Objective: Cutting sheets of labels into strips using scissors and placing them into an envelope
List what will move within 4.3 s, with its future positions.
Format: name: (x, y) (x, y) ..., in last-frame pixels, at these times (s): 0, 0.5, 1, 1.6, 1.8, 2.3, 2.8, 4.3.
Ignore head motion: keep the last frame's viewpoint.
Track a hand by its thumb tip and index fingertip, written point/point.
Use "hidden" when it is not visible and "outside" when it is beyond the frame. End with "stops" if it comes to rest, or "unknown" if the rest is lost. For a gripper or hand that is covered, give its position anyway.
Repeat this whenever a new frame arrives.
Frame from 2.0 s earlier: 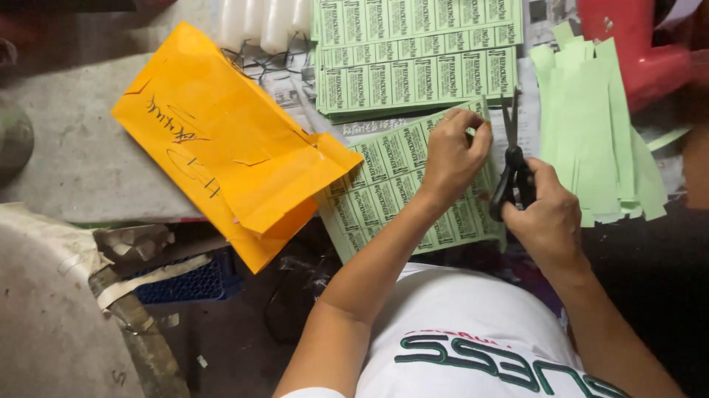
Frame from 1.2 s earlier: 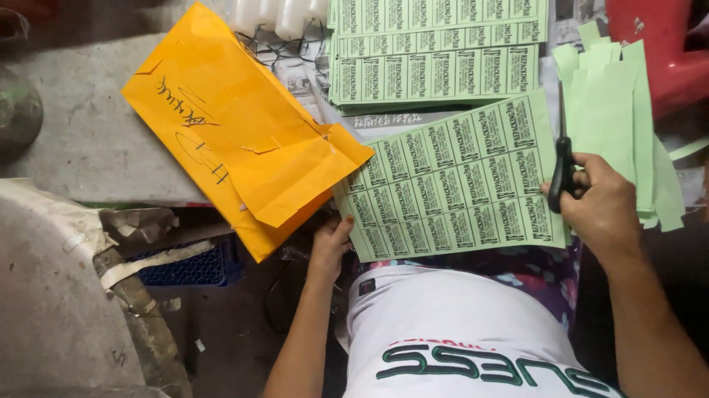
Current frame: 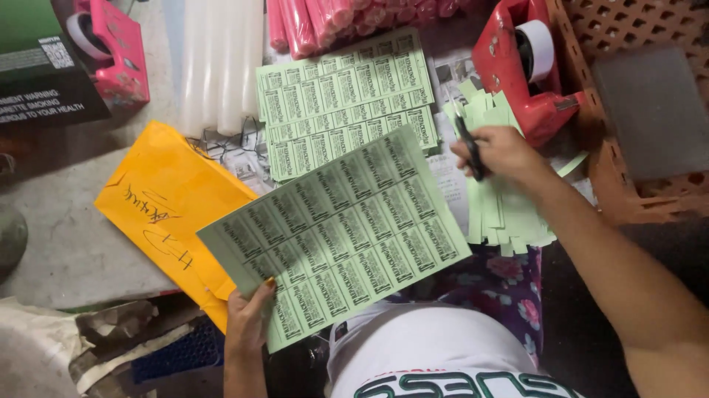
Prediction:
black-handled scissors: (469, 142) (476, 115) (561, 215) (532, 223) (531, 224) (529, 225) (530, 228) (530, 195)
green label sheet: (335, 232) (343, 225) (361, 182) (369, 166) (368, 166) (373, 176) (375, 180) (408, 204)
left hand: (272, 283)/(275, 279) (278, 278)/(262, 279) (300, 235)/(302, 241) (309, 225)/(307, 226) (307, 226)/(305, 227) (309, 232)/(309, 234) (309, 236)/(311, 234) (336, 240)/(335, 234)
right hand: (454, 149)/(456, 151) (468, 134)/(475, 126) (576, 243)/(557, 237) (538, 259)/(523, 232) (538, 258)/(523, 233) (535, 254)/(522, 235) (528, 260)/(521, 240) (532, 231)/(524, 223)

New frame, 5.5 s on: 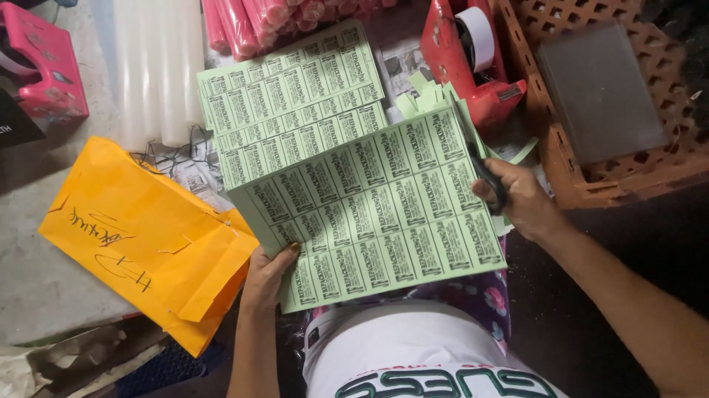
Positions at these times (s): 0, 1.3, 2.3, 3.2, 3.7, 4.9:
black-handled scissors: (475, 158) (384, 110) (488, 211) (483, 213) (479, 215) (489, 213)
green label sheet: (371, 207) (290, 160) (304, 196) (324, 172) (325, 177) (349, 195)
left hand: (301, 244)/(299, 238) (206, 293)/(257, 221) (262, 258)/(262, 253) (263, 242)/(255, 241) (266, 241)/(264, 242) (288, 251)/(284, 252)
right hand: (472, 179)/(470, 180) (340, 132)/(368, 134) (503, 245)/(484, 221) (502, 247)/(473, 222) (493, 254)/(472, 228) (489, 251)/(477, 229)

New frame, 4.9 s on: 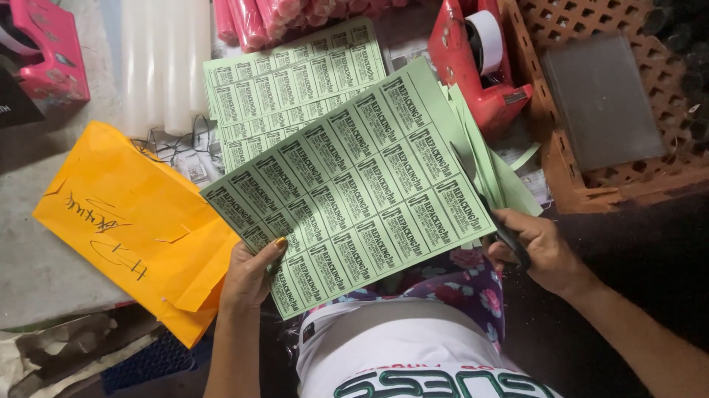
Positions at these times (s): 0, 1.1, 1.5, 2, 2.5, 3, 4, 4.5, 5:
black-handled scissors: (489, 212) (492, 190) (489, 178) (481, 154) (478, 140) (506, 130) (485, 204) stops
green label sheet: (350, 190) (375, 210) (376, 206) (377, 203) (383, 203) (316, 143) (295, 103) stops
left hand: (286, 243)/(282, 243) (298, 250)/(297, 239) (300, 248)/(301, 235) (309, 242)/(307, 233) (314, 239)/(312, 222) (257, 171)/(250, 161) (255, 270)/(260, 277) (200, 246)/(210, 228) (210, 233)/(205, 235)
right hand: (486, 249)/(476, 228) (490, 223)/(477, 213) (483, 208)/(476, 201) (476, 183)/(473, 180) (466, 161)/(462, 155) (499, 164)/(492, 146) (472, 238)/(476, 215) (472, 241)/(473, 219) (470, 242)/(472, 220)

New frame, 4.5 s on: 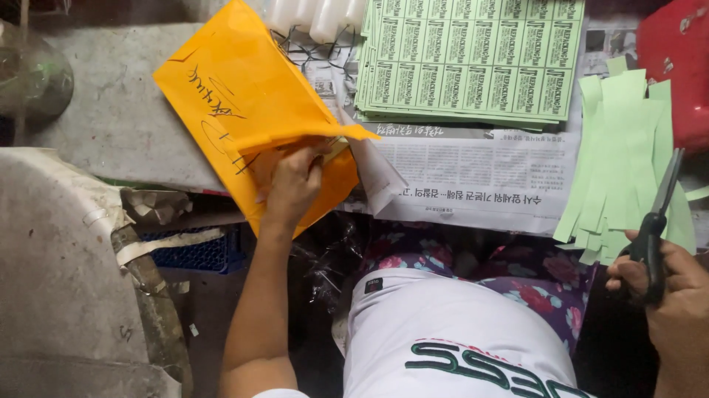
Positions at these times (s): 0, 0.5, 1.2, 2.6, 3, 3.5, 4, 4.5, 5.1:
black-handled scissors: (654, 227) (649, 228) (640, 227) (576, 173) (612, 167) (633, 174) (684, 201) (636, 267) (637, 233)
green label sheet: hidden (334, 143) (332, 144) (463, 188) (477, 189) (487, 200) (472, 167) (467, 125) (461, 125)
left hand: (317, 163)/(331, 150) (319, 155)/(316, 155) (312, 150)/(309, 160) (546, 133)/(544, 135) (371, 233)/(366, 231) (403, 230)/(402, 223) (376, 206)/(377, 203) (378, 177)/(371, 186) (377, 177)/(371, 181)
right hand: (622, 258)/(627, 236) (617, 258)/(622, 237) (610, 256)/(615, 234) (582, 209)/(589, 173) (580, 205)/(610, 176) (597, 213)/(628, 183) (655, 245)/(663, 209) (646, 306)/(616, 285) (655, 271)/(612, 235)

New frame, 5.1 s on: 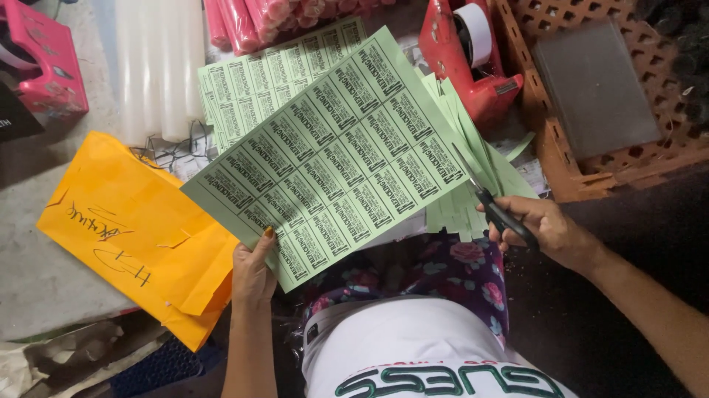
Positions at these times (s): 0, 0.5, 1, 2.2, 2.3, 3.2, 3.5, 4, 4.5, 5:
black-handled scissors: (487, 200) (487, 202) (483, 203) (487, 193) (486, 193) (486, 185) (483, 179) (480, 168) (472, 148) (396, 122)
green label sheet: (329, 160) (328, 161) (329, 166) (353, 188) (353, 186) (362, 196) (367, 202) (371, 202) (374, 203) (363, 221)
left hand: (272, 234)/(269, 239) (272, 236)/(271, 246) (269, 238)/(260, 241) (289, 237)/(286, 230) (287, 235)/(285, 228) (290, 247)/(291, 225) (292, 251)/(292, 233) (301, 247)/(303, 235) (305, 239)/(306, 232) (286, 231)/(278, 248)
right hand: (505, 230)/(478, 208) (517, 224)/(479, 209) (498, 239)/(478, 214) (490, 224)/(478, 212) (489, 226)/(480, 213) (484, 205)/(477, 202) (480, 204)/(474, 202) (479, 192)/(474, 190) (469, 172)/(470, 173) (397, 170)/(396, 114)

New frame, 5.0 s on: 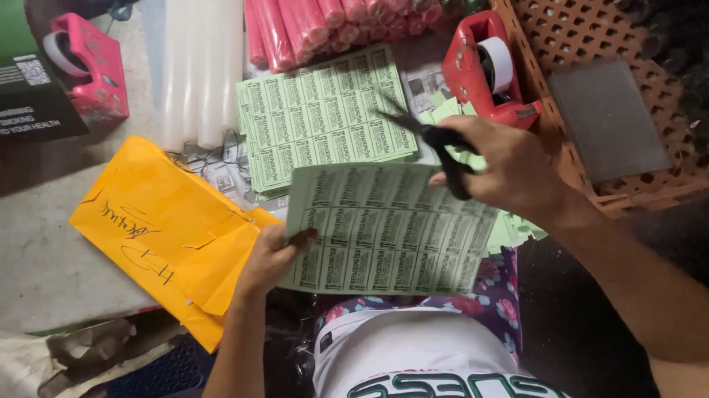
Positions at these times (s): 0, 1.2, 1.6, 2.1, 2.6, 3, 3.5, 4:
black-handled scissors: (430, 135) (410, 148) (477, 179) (495, 219) (494, 212) (492, 216) (497, 215) (499, 216)
green label sheet: (388, 229) (340, 178) (333, 189) (343, 182) (349, 181) (349, 185) (367, 196) (376, 201)
left hand: (315, 234)/(305, 250) (318, 234)/(317, 233) (303, 241)/(303, 239) (289, 240)/(275, 237) (294, 237)/(273, 234) (294, 239)/(276, 235) (308, 244)/(295, 241) (314, 245)/(309, 248)
right hand: (428, 179)/(431, 127) (382, 161)/(403, 160) (482, 216)/(478, 195) (548, 226)/(489, 230) (518, 236)/(486, 220) (511, 241)/(486, 226) (514, 241)/(492, 233) (510, 242)/(486, 234)

